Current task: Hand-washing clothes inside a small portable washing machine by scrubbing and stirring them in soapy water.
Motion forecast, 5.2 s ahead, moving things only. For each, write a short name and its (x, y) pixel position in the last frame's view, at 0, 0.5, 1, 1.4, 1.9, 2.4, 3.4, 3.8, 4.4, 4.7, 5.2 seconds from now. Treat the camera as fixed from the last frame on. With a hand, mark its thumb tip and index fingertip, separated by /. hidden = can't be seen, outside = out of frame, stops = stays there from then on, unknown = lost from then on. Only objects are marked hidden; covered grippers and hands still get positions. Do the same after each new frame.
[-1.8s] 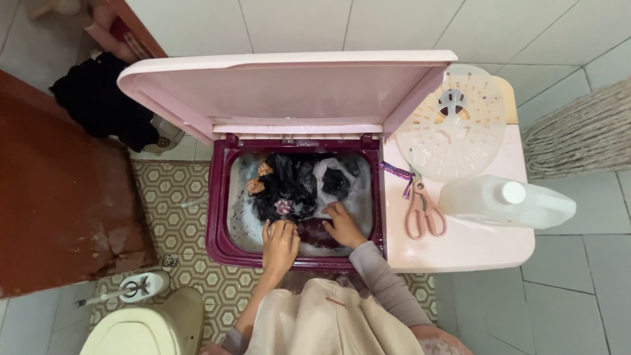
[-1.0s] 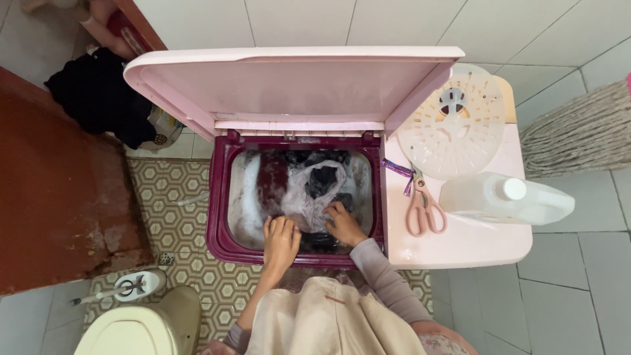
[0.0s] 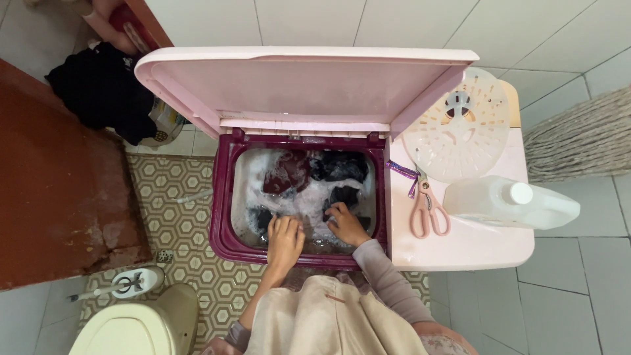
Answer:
maroon garment: (287, 173) (287, 173) (287, 173) (287, 173) (287, 173) (287, 173) (287, 173) (287, 173) (304, 198) (307, 198) (319, 210)
left hand: (301, 228)/(299, 227) (302, 228)/(301, 227) (302, 230)/(300, 227) (303, 233)/(300, 226) (302, 231)/(300, 225) (304, 229)/(301, 224) (305, 230)/(302, 226) (304, 230)/(302, 226) (316, 232)/(317, 206) (310, 220)/(319, 211) (289, 211)/(281, 200)
right hand: (326, 223)/(325, 214) (328, 217)/(325, 208) (327, 216)/(325, 207) (329, 216)/(326, 206) (328, 219)/(325, 210) (326, 222)/(323, 214) (327, 223)/(325, 216) (326, 224)/(325, 216) (333, 215)/(333, 207) (336, 213)/(338, 203) (330, 215)/(332, 207)

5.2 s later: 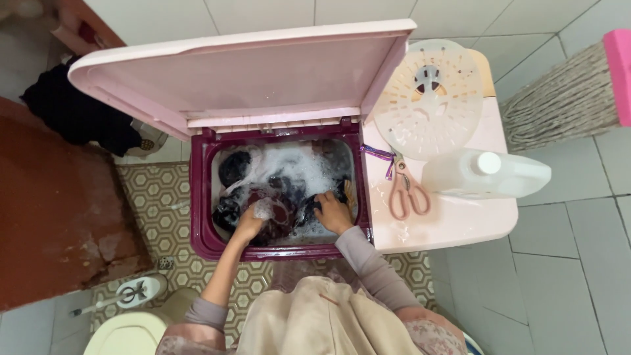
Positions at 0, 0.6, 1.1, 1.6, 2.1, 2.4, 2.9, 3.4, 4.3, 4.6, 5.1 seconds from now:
maroon garment: (273, 212) (252, 195) (293, 191) (286, 179) (294, 169) (253, 185) stops
left hand: (270, 211)/(263, 201) (245, 170)/(233, 146) (279, 187)/(274, 166) (281, 222)/(289, 201) (278, 198)/(268, 176) (276, 177)/(271, 167) (287, 213)/(279, 206) (292, 217)/(287, 210) (282, 214)/(276, 206) (285, 217)/(278, 206) (291, 218)/(288, 209)
right hand: (314, 210)/(315, 202) (316, 212)/(318, 202) (318, 206)/(320, 188) (317, 209)/(317, 192) (321, 194)/(323, 185) (319, 196)/(327, 176) (315, 212)/(314, 195) (315, 213)/(315, 199) (316, 213)/(315, 199) (315, 215)/(315, 202) (318, 218)/(316, 206)

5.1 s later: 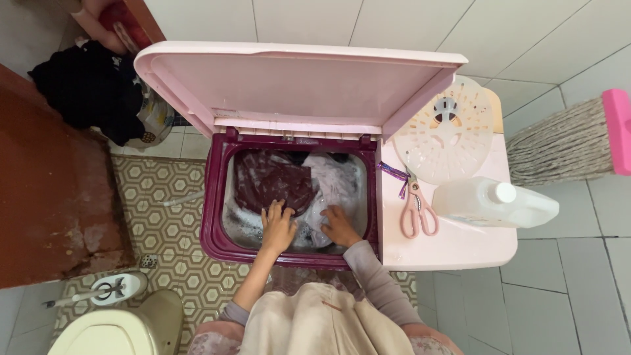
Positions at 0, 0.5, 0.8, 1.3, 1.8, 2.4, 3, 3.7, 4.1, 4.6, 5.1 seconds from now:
maroon garment: (273, 182) (273, 182) (273, 182) (273, 182) (273, 182) (273, 182) (273, 182) (265, 183) (268, 186) (280, 196) (305, 199)
left hand: (296, 223)/(293, 213) (297, 221)/(294, 214) (296, 222)/(293, 215) (295, 221)/(292, 215) (295, 221)/(293, 214) (296, 221)/(294, 214) (297, 222)/(295, 215) (300, 210)/(306, 183) (274, 217)/(275, 196) (271, 193)/(261, 175) (291, 196)/(292, 175)
right hand: (320, 226)/(319, 214) (320, 230)/(320, 218) (320, 229)/(319, 219) (318, 230)/(317, 221) (318, 231)/(317, 220) (319, 231)/(318, 221) (319, 230)/(318, 221) (320, 230)/(318, 220) (320, 231)/(317, 220) (313, 224)/(320, 192) (307, 221)/(313, 196)

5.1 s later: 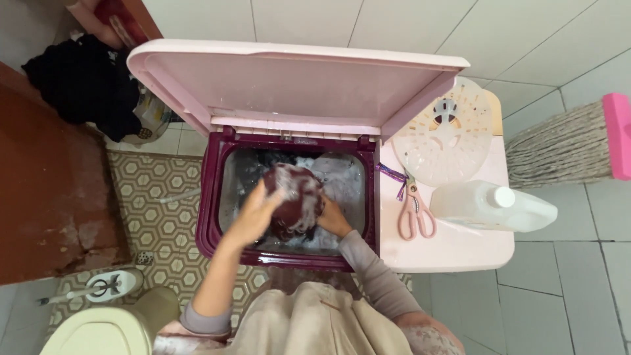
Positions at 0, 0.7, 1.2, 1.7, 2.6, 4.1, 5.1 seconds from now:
maroon garment: (294, 199) (269, 159) stops
black garment: (271, 163) (271, 163) (271, 163) (271, 163) (271, 163) (271, 163) (262, 195)
left hand: (284, 195)/(285, 174) (275, 227)/(271, 216) (286, 223)/(285, 215) (287, 221)/(287, 215) (286, 221)/(286, 214) (273, 220)/(271, 212) (245, 226)/(244, 216)
right hand: (301, 220)/(308, 194) (309, 226)/(309, 212) (316, 218)/(317, 196) (314, 223)/(314, 207) (313, 226)/(311, 214) (312, 216)/(315, 203) (243, 195)/(246, 184)

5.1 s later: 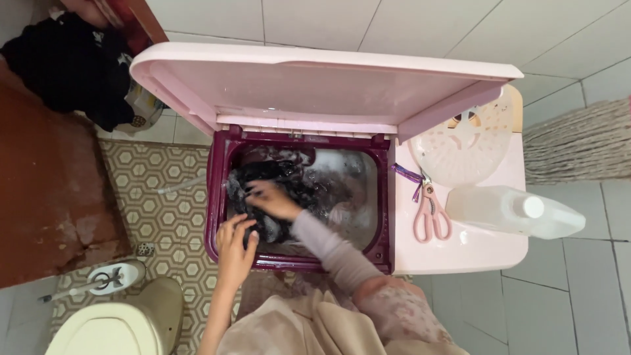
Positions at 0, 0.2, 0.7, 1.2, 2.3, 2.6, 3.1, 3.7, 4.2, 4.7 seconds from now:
pale lilac cloth: (340, 212) (340, 212) (309, 207) (331, 199) (343, 219) (360, 201) (347, 226) (392, 226) (331, 204) (326, 199)
left hand: (255, 233)/(254, 222) (255, 238)/(255, 227) (272, 235)/(271, 220) (328, 224)/(323, 207) (291, 138)/(269, 88) (311, 174)/(294, 150) (330, 213)/(333, 188) (312, 168)/(315, 158) (304, 185)/(309, 175) (304, 210)/(303, 199)
right hand: (250, 196)/(252, 183) (329, 174)/(340, 165) (299, 185)/(303, 184) (326, 168)/(327, 162) (358, 171)/(349, 160) (377, 153)/(377, 138) (330, 201)/(333, 190) (384, 190)/(397, 168) (333, 223)/(335, 203) (326, 231)/(324, 212)

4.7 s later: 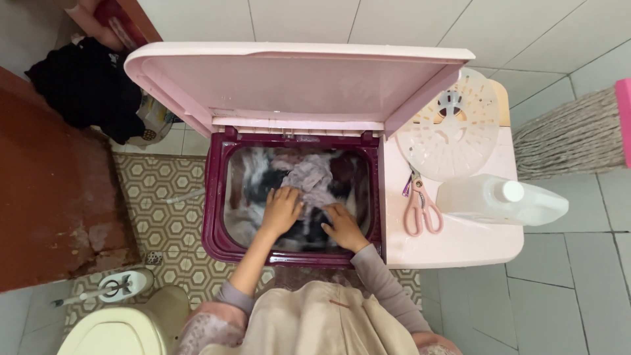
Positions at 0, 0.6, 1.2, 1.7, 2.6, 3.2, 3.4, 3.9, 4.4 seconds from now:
maroon garment: (237, 187) (237, 187) (237, 187) (237, 187) (237, 187) (237, 187) (237, 187) (237, 187) (338, 170)
pale lilac cloth: (311, 179) (300, 155) stops
black garment: (301, 217) (301, 217) (301, 217) (287, 189) (291, 199) (298, 196) (307, 192) (322, 203) (285, 197)
left hand: (301, 205)/(300, 194) (291, 220)/(289, 214) (294, 224)/(292, 216) (291, 210)/(293, 182) (305, 220)/(310, 216) (309, 195)/(307, 187) (325, 179)/(331, 153) (307, 194)/(315, 187) (275, 246)/(273, 234)
right hand: (322, 224)/(320, 207) (324, 221)/(319, 208) (321, 226)/(318, 214) (322, 225)/(321, 212) (318, 234)/(319, 193) (321, 238)/(318, 222) (320, 231)/(317, 218) (334, 216)/(332, 200) (301, 184)/(313, 157)

